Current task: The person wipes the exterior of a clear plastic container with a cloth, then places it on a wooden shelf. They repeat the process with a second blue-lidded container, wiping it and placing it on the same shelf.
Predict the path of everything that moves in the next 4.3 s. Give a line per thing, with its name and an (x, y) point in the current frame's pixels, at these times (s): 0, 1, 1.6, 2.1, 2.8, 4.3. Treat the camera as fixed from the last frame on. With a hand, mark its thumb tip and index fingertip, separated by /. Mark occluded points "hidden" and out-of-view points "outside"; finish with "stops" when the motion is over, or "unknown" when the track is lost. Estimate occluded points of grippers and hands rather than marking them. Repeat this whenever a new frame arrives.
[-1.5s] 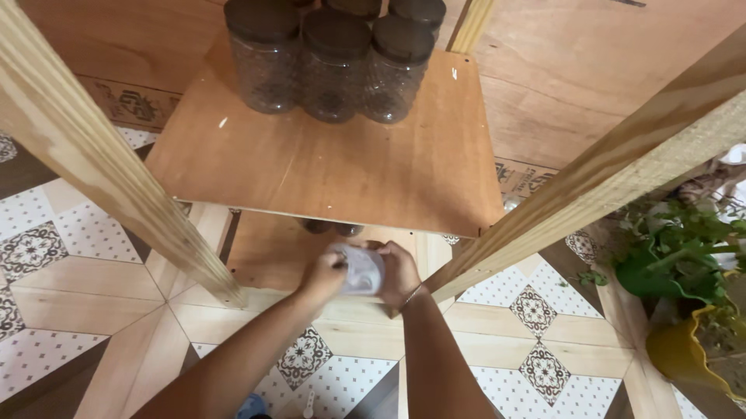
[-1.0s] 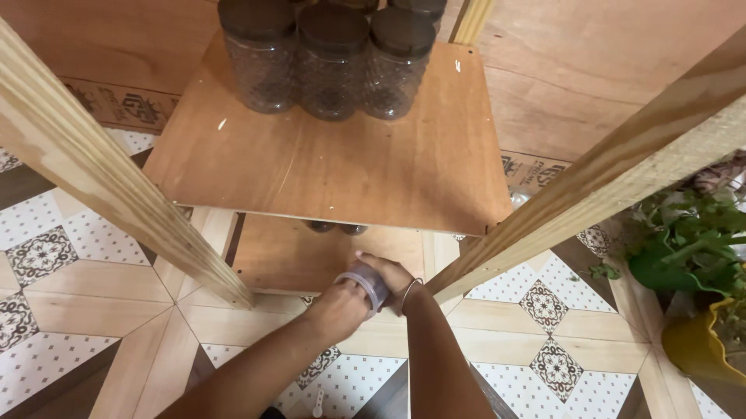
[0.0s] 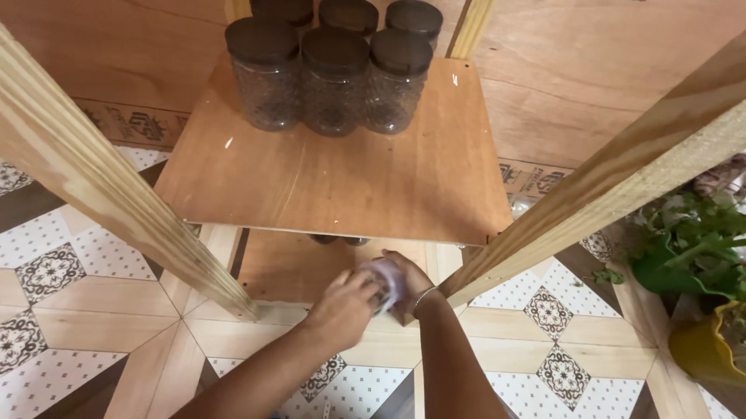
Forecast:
clear plastic container: (386, 283) (374, 286) (374, 288) (374, 291) (377, 291) (379, 297)
pale wiping cloth: (382, 290) (371, 289) (369, 292) (369, 296) hidden (375, 310)
left hand: (371, 317)/(377, 301) (380, 297)/(380, 284) (368, 311)/(377, 304) (373, 313)/(378, 303) (375, 329)/(380, 305) (362, 337)/(370, 312)
right hand: (385, 250)/(369, 262) (371, 255)/(363, 268) (370, 253)/(364, 266) (375, 254)/(367, 268) (379, 259)/(370, 281) (377, 270)/(376, 291)

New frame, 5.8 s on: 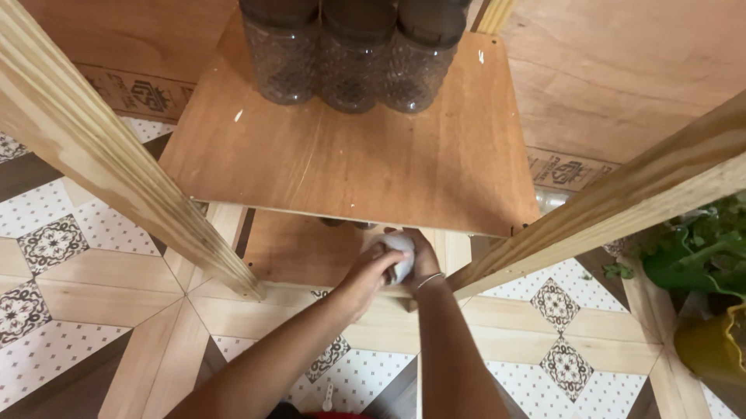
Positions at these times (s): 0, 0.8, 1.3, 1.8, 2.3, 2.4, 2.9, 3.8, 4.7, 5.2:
clear plastic container: (392, 253) (360, 255) (342, 235) stops
pale wiping cloth: (399, 253) (355, 267) (331, 275) (274, 372) (319, 357) (315, 357) (310, 338) (300, 304) (305, 285) (317, 270)
round blue lid: hidden hidden (312, 326) (312, 326) (312, 326) (310, 323) (299, 309) (281, 286) (289, 256) (303, 216)
small white chopper blade: (328, 397) (328, 397) (328, 397) (328, 397) (328, 397) (328, 397) (327, 367) (326, 319) (334, 303) (341, 290)
left hand: (410, 273)/(409, 263) (362, 277)/(368, 270) (324, 291)/(323, 263) (282, 371)/(280, 341) (312, 369)/(314, 347) (321, 382)/(327, 365) (345, 389)/(344, 381) (299, 315)/(291, 302) (304, 294)/(295, 279) (322, 274)/(310, 271)
right hand: (406, 228)/(388, 234) (377, 252)/(376, 261) (385, 245)/(380, 250) (381, 241)/(377, 247) (386, 254)/(382, 261) (386, 257)/(382, 262) (388, 261)/(383, 262) (331, 313)/(338, 310) (316, 319)/(316, 322) (363, 268)/(328, 274)

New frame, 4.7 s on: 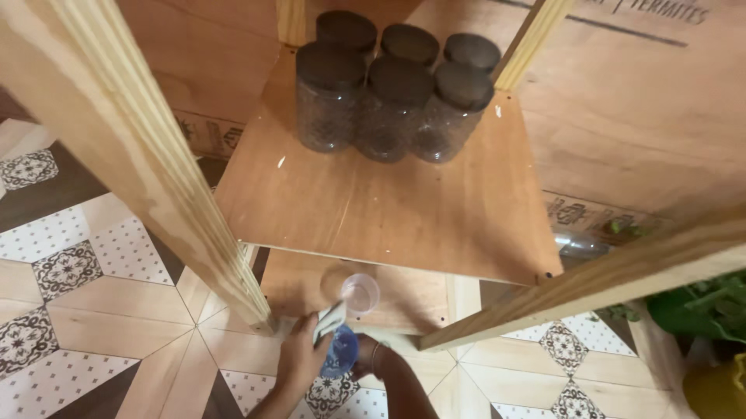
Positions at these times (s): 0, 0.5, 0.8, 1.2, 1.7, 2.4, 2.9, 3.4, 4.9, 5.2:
pale wiping cloth: (330, 321) (347, 311) (370, 324) (384, 324) (390, 338) (413, 340) (419, 334) (414, 336) (403, 342) (415, 385)
round blue lid: (338, 351) (390, 356) (420, 357) (432, 353) (446, 351) (462, 366) (457, 362) (449, 364) (442, 358) (438, 350)
small white chopper blade: (363, 344) (375, 335) (387, 338) hidden hidden hidden hidden hidden hidden (409, 341)
left hand: (330, 332)/(319, 313) (353, 317)/(339, 311) (376, 332)/(356, 316) (370, 327)/(375, 303) (387, 347)/(392, 335) (403, 350)/(410, 331) (405, 342)/(410, 325) (404, 344)/(407, 327) (390, 351)/(393, 332) (409, 376)/(404, 360)
right hand: (338, 352)/(339, 355) (399, 308)/(359, 313) (412, 314)/(375, 314) (420, 310)/(385, 310) (414, 310)/(390, 311) (423, 316)/(400, 317) (426, 317)/(406, 316) (423, 317)/(399, 315) (421, 321)/(392, 320) (425, 328)/(390, 324)

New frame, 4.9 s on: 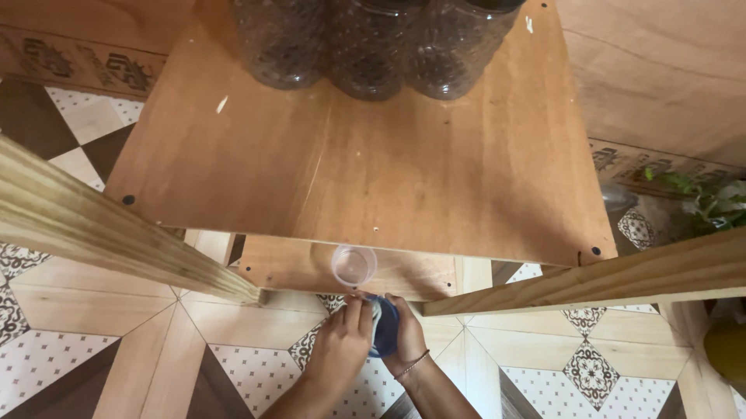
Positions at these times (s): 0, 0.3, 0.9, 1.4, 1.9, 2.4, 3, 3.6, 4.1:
pale wiping cloth: (374, 317) (387, 359) (388, 359) (338, 303) (328, 312) (374, 326) (387, 308) (376, 302) (368, 307)
round blue lid: (382, 326) (384, 324) (384, 326) (374, 336) (390, 324) (390, 319) (357, 317) (401, 329) (397, 326)
left hand: (361, 326)/(364, 307) (381, 351)/(376, 335) (379, 352)/(375, 339) (330, 296)/(341, 291) (307, 293)/(328, 290) (377, 347)/(374, 319) (397, 342)/(403, 312) (387, 334)/(389, 302) (386, 341)/(384, 310)
right hand: (394, 296)/(364, 296) (398, 303)/(362, 299) (396, 301)/(361, 301) (397, 304)/(359, 306) (421, 294)/(390, 310) (403, 295)/(376, 292) (408, 288)/(376, 291) (410, 301)/(380, 292) (407, 299)/(376, 286)

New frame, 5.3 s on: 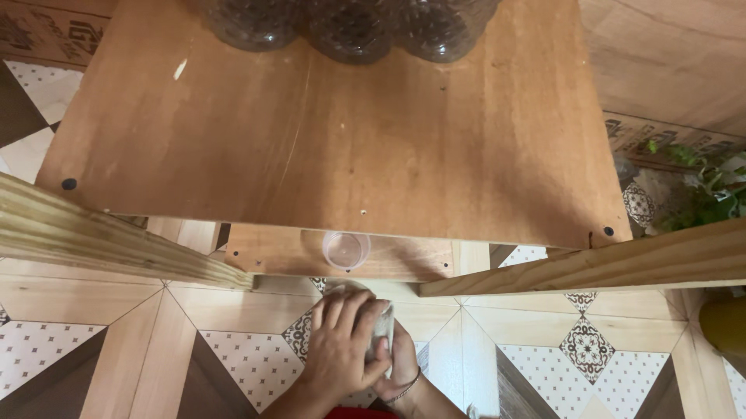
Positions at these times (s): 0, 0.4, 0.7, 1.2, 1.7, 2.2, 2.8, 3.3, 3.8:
pale wiping cloth: (380, 327) (365, 340) (366, 337) (317, 287) (324, 304) (318, 311) (370, 326) (379, 334) (386, 326)
round blue lid: hidden hidden (351, 371) (328, 329) (346, 316) (343, 319) (383, 320) (385, 319) (383, 328)
left hand: (384, 346)/(380, 299) (372, 338)/(360, 310) (360, 319)/(349, 322) (303, 271)/(318, 285) (332, 300)/(339, 296) (339, 317)/(334, 297) (380, 356)/(385, 324) (378, 355)/(391, 336) (373, 334)/(375, 311)
right hand: (382, 315)/(358, 306) (379, 307)/(345, 316) (366, 316)/(342, 321) (326, 344)/(320, 329) (355, 321)/(356, 304) (348, 323)/(348, 307) (407, 290)/(370, 277) (409, 293)/(372, 283) (407, 295)/(365, 284)

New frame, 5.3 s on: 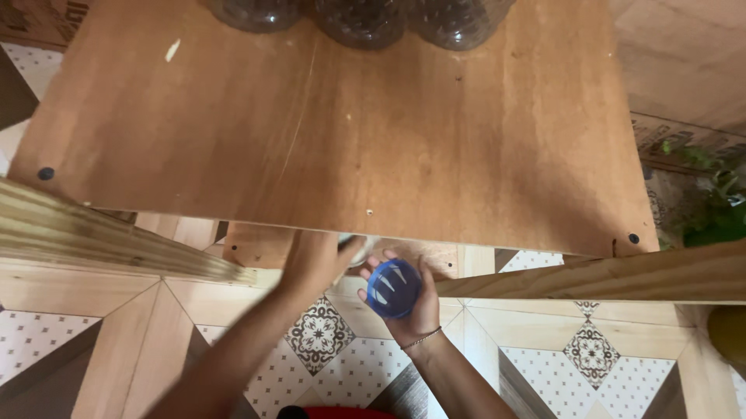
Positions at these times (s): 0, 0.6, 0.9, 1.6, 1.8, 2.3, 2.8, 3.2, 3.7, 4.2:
pale wiping cloth: (358, 247) (386, 333) (366, 332) (377, 339) (353, 327) (367, 325) (367, 330) (361, 330) (358, 332) (344, 330)
round blue lid: (394, 289) (373, 316) (376, 325) (368, 320) (374, 320) (369, 307) (370, 314) (380, 324) (383, 322) (356, 348)
left hand: (368, 247)/(356, 232) (376, 353)/(384, 337) (363, 348)/(367, 334) (378, 349)/(372, 330) (355, 308)/(363, 306) (370, 344)/(368, 322) (378, 362)/(376, 324) (372, 364)/(374, 329) (375, 362)/(375, 327) (336, 310)/(335, 303)
right hand: (425, 260)/(386, 254) (398, 285)/(356, 279) (390, 291)/(357, 285) (385, 297)/(354, 295) (391, 304)/(366, 297) (391, 294)/(368, 294) (389, 300)/(355, 295) (398, 298)/(356, 300) (398, 296)/(363, 299) (365, 316)/(343, 319)

